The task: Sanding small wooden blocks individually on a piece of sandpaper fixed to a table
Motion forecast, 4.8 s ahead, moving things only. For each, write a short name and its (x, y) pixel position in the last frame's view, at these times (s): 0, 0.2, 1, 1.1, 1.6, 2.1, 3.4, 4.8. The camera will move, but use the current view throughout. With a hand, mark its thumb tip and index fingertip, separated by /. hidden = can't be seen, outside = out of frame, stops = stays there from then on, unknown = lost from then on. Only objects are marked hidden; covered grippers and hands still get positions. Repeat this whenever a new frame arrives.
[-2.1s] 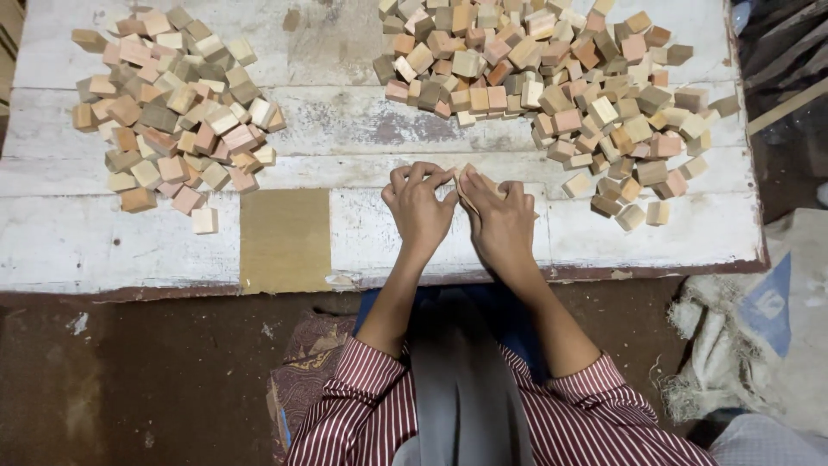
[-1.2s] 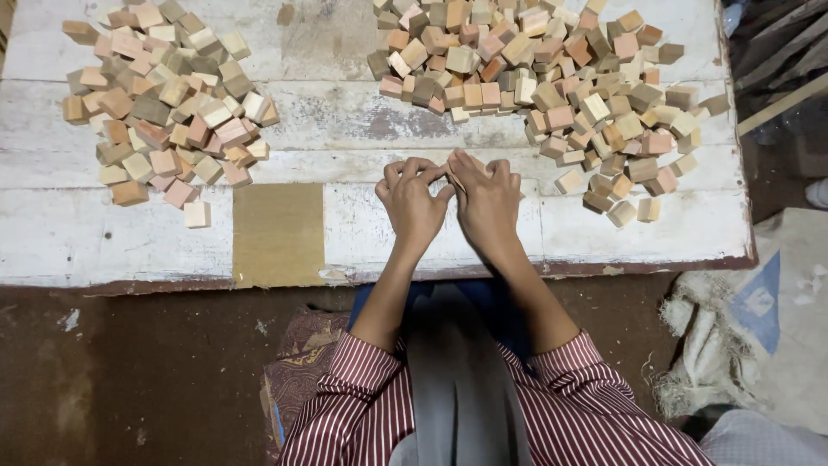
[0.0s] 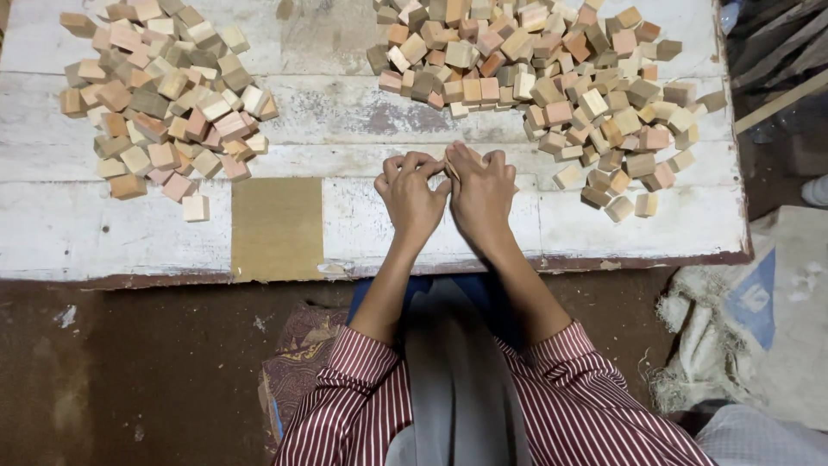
right hand: (448, 169)/(448, 154) (453, 196)/(453, 177) (453, 199)/(453, 179) (450, 191)/(452, 172) (448, 170)/(449, 154) (444, 166)/(446, 152) (450, 177)/(449, 159) (451, 194)/(455, 176)

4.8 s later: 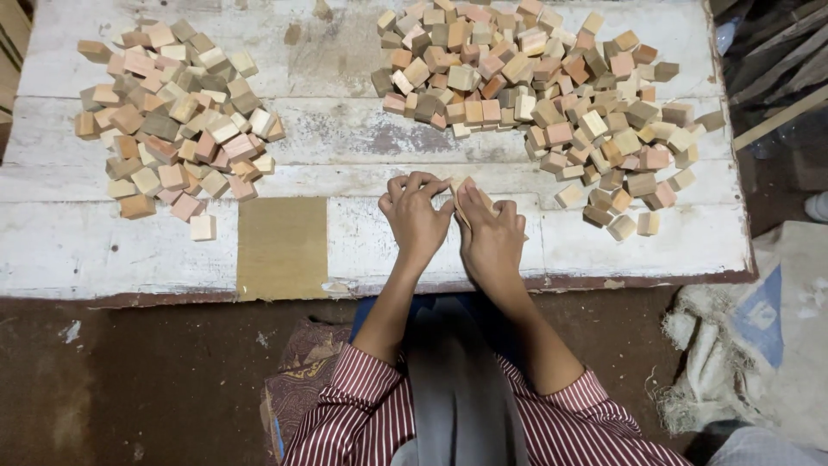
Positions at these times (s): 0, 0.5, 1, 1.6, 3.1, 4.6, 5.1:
small folded piece of sandpaper: (462, 192) (461, 188) (475, 154) (469, 179) (460, 189) (462, 192) (458, 185)
right hand: (455, 212)/(459, 194) (455, 206)/(457, 189) (493, 151)/(481, 137) (488, 181)/(470, 162) (456, 207)/(455, 190) (459, 216)/(458, 198) (455, 197)/(453, 184)

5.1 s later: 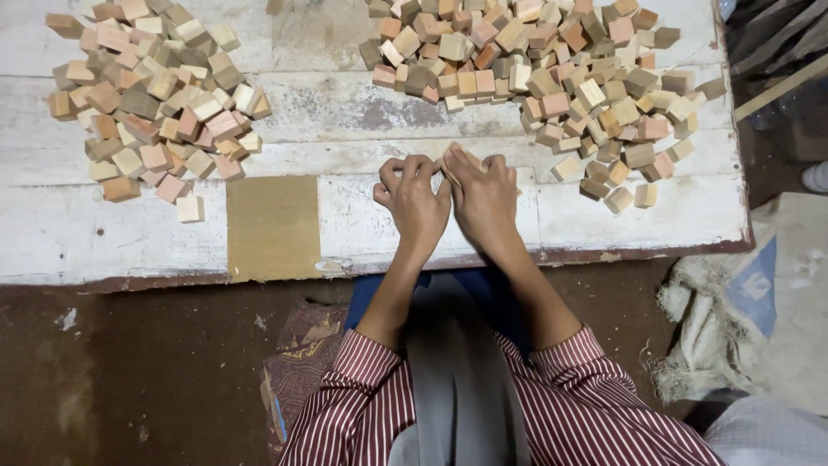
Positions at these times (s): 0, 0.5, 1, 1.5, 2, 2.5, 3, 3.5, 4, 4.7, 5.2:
right hand: (449, 174)/(446, 160) (447, 171)/(442, 153) (450, 185)/(448, 166) (452, 194)/(450, 175) (454, 168)/(453, 150) (452, 164)/(452, 145) (451, 185)/(447, 164) (451, 192)/(450, 173) (452, 172)/(449, 153) (457, 191)/(457, 172) (446, 181)/(445, 162)

